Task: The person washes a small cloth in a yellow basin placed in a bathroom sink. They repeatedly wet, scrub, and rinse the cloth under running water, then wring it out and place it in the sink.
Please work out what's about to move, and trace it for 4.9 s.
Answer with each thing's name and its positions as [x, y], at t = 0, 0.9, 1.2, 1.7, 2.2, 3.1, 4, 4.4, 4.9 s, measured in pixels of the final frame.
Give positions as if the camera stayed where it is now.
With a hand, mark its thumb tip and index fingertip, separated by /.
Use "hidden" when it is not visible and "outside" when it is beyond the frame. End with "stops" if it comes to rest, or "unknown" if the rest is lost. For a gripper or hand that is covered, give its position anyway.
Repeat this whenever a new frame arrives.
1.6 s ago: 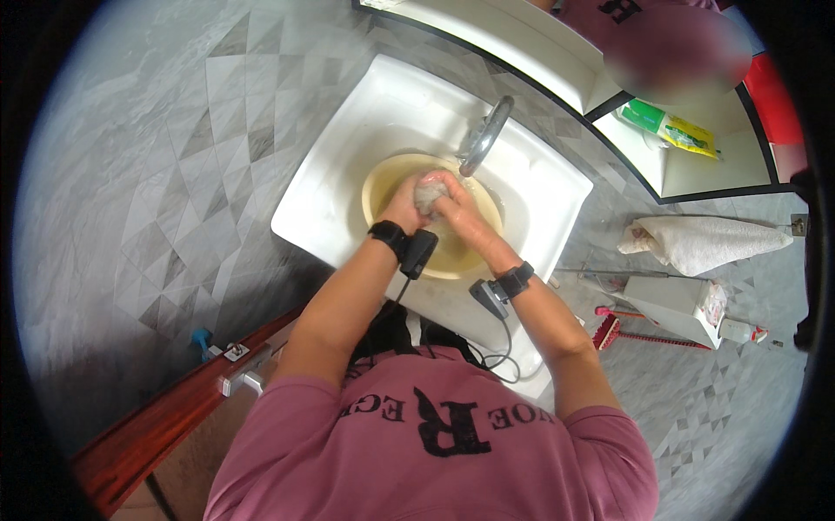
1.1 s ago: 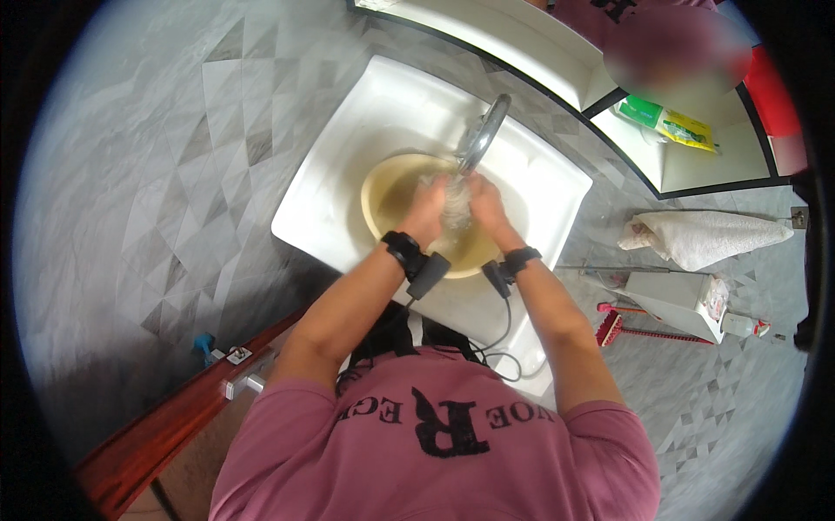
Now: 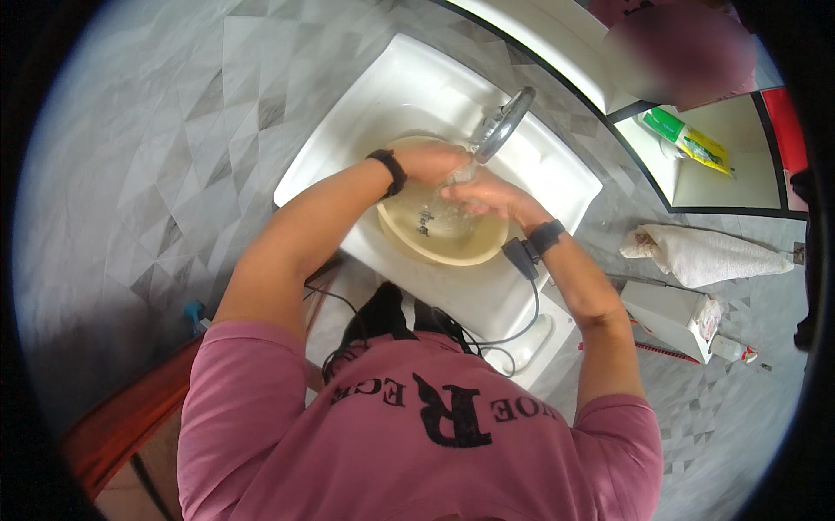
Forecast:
small grey-white cloth: [461, 175] [401, 164] [369, 167] [398, 59] [425, 52] [259, 129] [262, 139] [272, 133] [279, 129]
yellow plastic basin: [441, 204] [441, 204] [444, 202] [424, 184] [414, 169] [351, 192] [359, 187] [363, 187] [370, 186]
chrome faucet handle: [481, 132] [481, 132] [481, 132] [481, 132] [481, 132] [500, 128] stops
left hand: [454, 188]/[468, 169] [391, 183]/[378, 158] [383, 179]/[378, 171] [410, 92]/[400, 68] [409, 77]/[402, 44] [280, 153]/[269, 122] [284, 161]/[273, 130] [292, 160]/[278, 126] [300, 152]/[287, 117]
right hand: [447, 194]/[453, 192] [509, 218]/[513, 207] [487, 262]/[479, 252] [426, 266]/[430, 258] [383, 282]/[387, 253] [490, 137]/[495, 138] [447, 203]/[443, 188] [442, 187]/[439, 181] [447, 193]/[446, 189]

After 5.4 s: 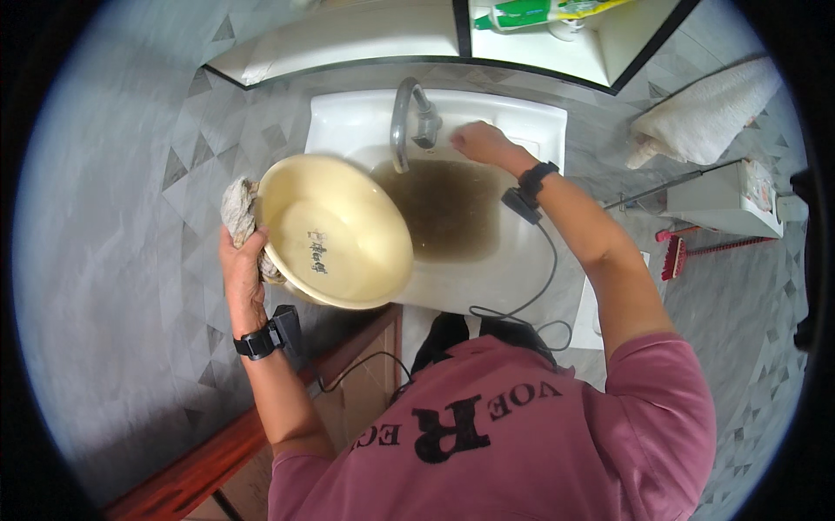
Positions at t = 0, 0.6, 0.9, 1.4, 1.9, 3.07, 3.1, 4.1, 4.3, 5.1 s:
small grey-white cloth: [240, 215] [241, 215] [240, 218] [264, 240] [317, 264] [212, 250] [216, 250] [401, 207] [408, 201] [417, 182]
yellow plastic basin: [334, 232] [344, 228] [351, 222] [372, 220] [387, 210] [364, 260] [368, 257] [426, 209] stops
left hand: [263, 229]/[248, 206] [266, 227]/[252, 207] [267, 228]/[257, 213] [290, 250]/[289, 236] [333, 270]/[321, 262] [203, 239]/[213, 221] [203, 240]/[216, 223] [398, 197]/[404, 197] [407, 194]/[405, 194] [378, 181]/[369, 177]
right hand: [456, 146]/[456, 145] [403, 143]/[412, 142] [418, 155]/[419, 153] [440, 208]/[438, 216] [445, 186]/[444, 168] [443, 243]/[442, 248] [446, 241]/[445, 246] [492, 194]/[501, 182] [471, 168]/[476, 163] [451, 174]/[449, 173]

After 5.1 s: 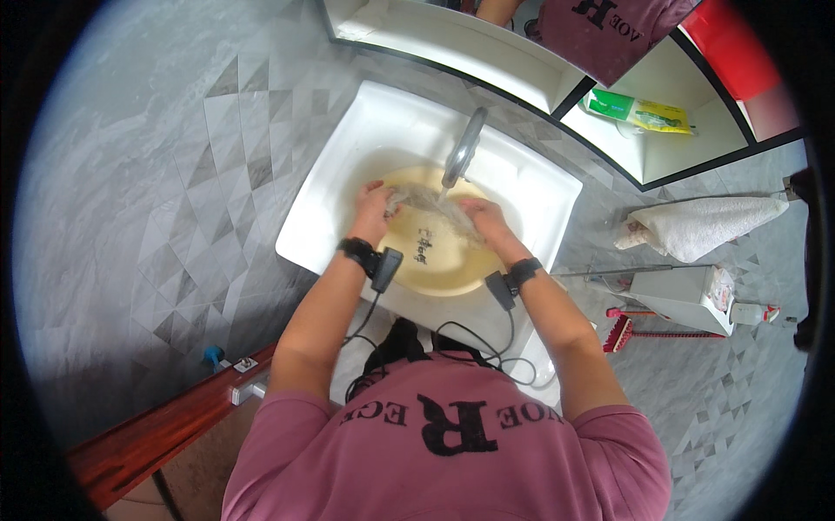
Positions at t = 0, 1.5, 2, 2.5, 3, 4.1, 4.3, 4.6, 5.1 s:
small grey-white cloth: [431, 203] [418, 227] [409, 220] [421, 224] [425, 227] [415, 215] [420, 216] [431, 212] [410, 188]
left hand: [396, 190]/[386, 182] [397, 203]/[396, 212] [392, 191]/[408, 201] [411, 192]/[426, 199] [394, 185]/[389, 184] [405, 194]/[421, 198] [409, 194]/[426, 196] [420, 183]/[423, 196] [398, 180]/[391, 176]
right hand: [462, 206]/[460, 205] [438, 230]/[430, 224] [410, 215]/[401, 210] [427, 203]/[432, 202] [446, 221]/[444, 219] [417, 201]/[409, 197] [419, 188]/[419, 194] [436, 197]/[439, 203] [473, 231]/[483, 216]

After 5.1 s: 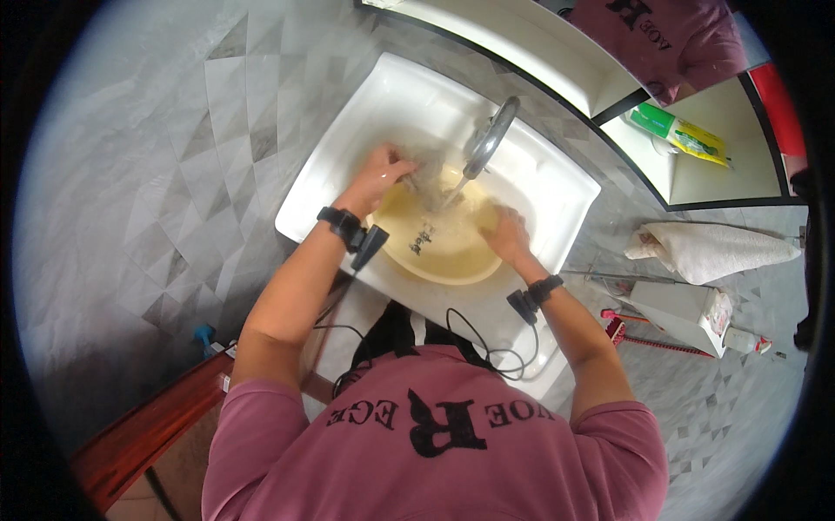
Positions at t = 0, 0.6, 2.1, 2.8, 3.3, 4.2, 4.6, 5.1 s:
small grey-white cloth: [424, 172] [424, 136] [423, 186] [447, 197] [442, 205] [424, 203] [394, 189] [432, 212]
yellow plastic basin: [441, 223] [420, 224] [569, 253] [560, 233] stops
left hand: [413, 162]/[405, 157] [429, 124]/[415, 114] [393, 176]/[399, 174] [445, 172]/[447, 172] [441, 185]/[443, 178] [390, 172]/[383, 161] [393, 171]/[405, 179] [423, 180]/[417, 185]
right hand: [483, 221]/[495, 207] [471, 259]/[457, 261] [582, 317]/[585, 307] [586, 291]/[579, 288] [532, 324]/[520, 328] [466, 222]/[480, 223] [390, 183]/[395, 180] [461, 199]/[466, 202]

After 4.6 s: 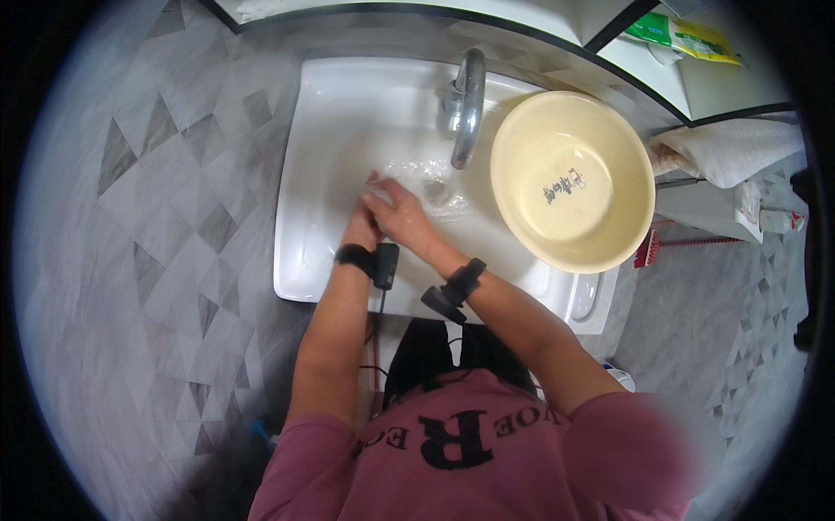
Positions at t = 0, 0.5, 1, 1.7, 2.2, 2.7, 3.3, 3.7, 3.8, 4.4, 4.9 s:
small grey-white cloth: [380, 199] [430, 205] [389, 192] [424, 195] [385, 204] [417, 188] [423, 193] [426, 202] [424, 213] [399, 183] [377, 157]
left hand: [370, 180]/[387, 181] [407, 178]/[402, 184] [376, 184]/[392, 183] [373, 196]/[368, 202] [376, 187]/[389, 188] [375, 173]/[366, 170] [395, 229]/[396, 214] [401, 241]/[403, 234] [390, 243]/[394, 233] [397, 157]/[396, 125] [346, 161]/[393, 150]
right hand: [372, 198]/[377, 191] [455, 180]/[461, 179] [386, 198]/[390, 186] [463, 190]/[474, 189] [381, 208]/[379, 198] [467, 178]/[474, 172] [447, 234]/[450, 212] [457, 242]/[456, 230] [459, 247]/[461, 239] [426, 167]/[417, 119] [390, 137]/[388, 113]

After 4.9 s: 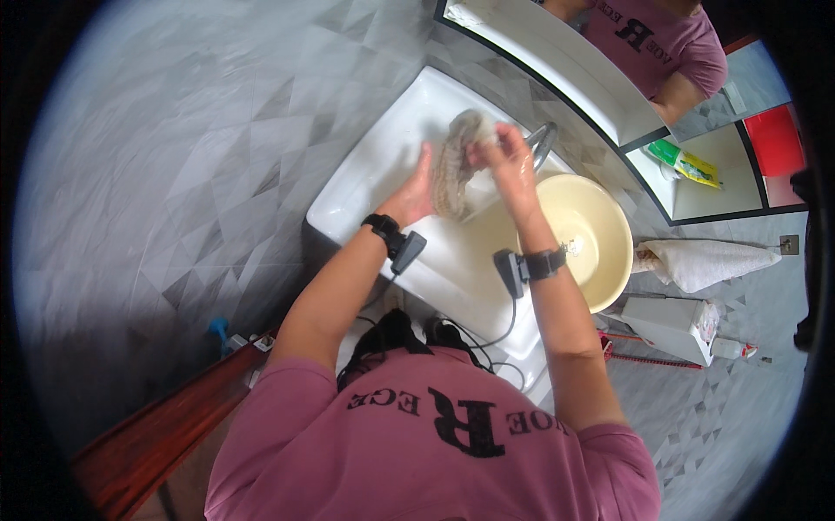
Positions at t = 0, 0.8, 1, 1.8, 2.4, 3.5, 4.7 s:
small grey-white cloth: [457, 156] [453, 177] [455, 171] [475, 158] [474, 163] [515, 298] [507, 330]
left hand: [433, 148]/[461, 162] [428, 150]/[443, 140] [466, 139]/[467, 144] [477, 133]/[482, 118] [505, 152]/[520, 134] [488, 187]/[483, 191] [504, 314]/[502, 287]
right hand: [480, 146]/[484, 131] [478, 179]/[457, 175] [470, 172]/[455, 177] [469, 166]/[458, 177] [451, 185]/[451, 189] [503, 316]/[505, 302] [512, 312]/[493, 329]

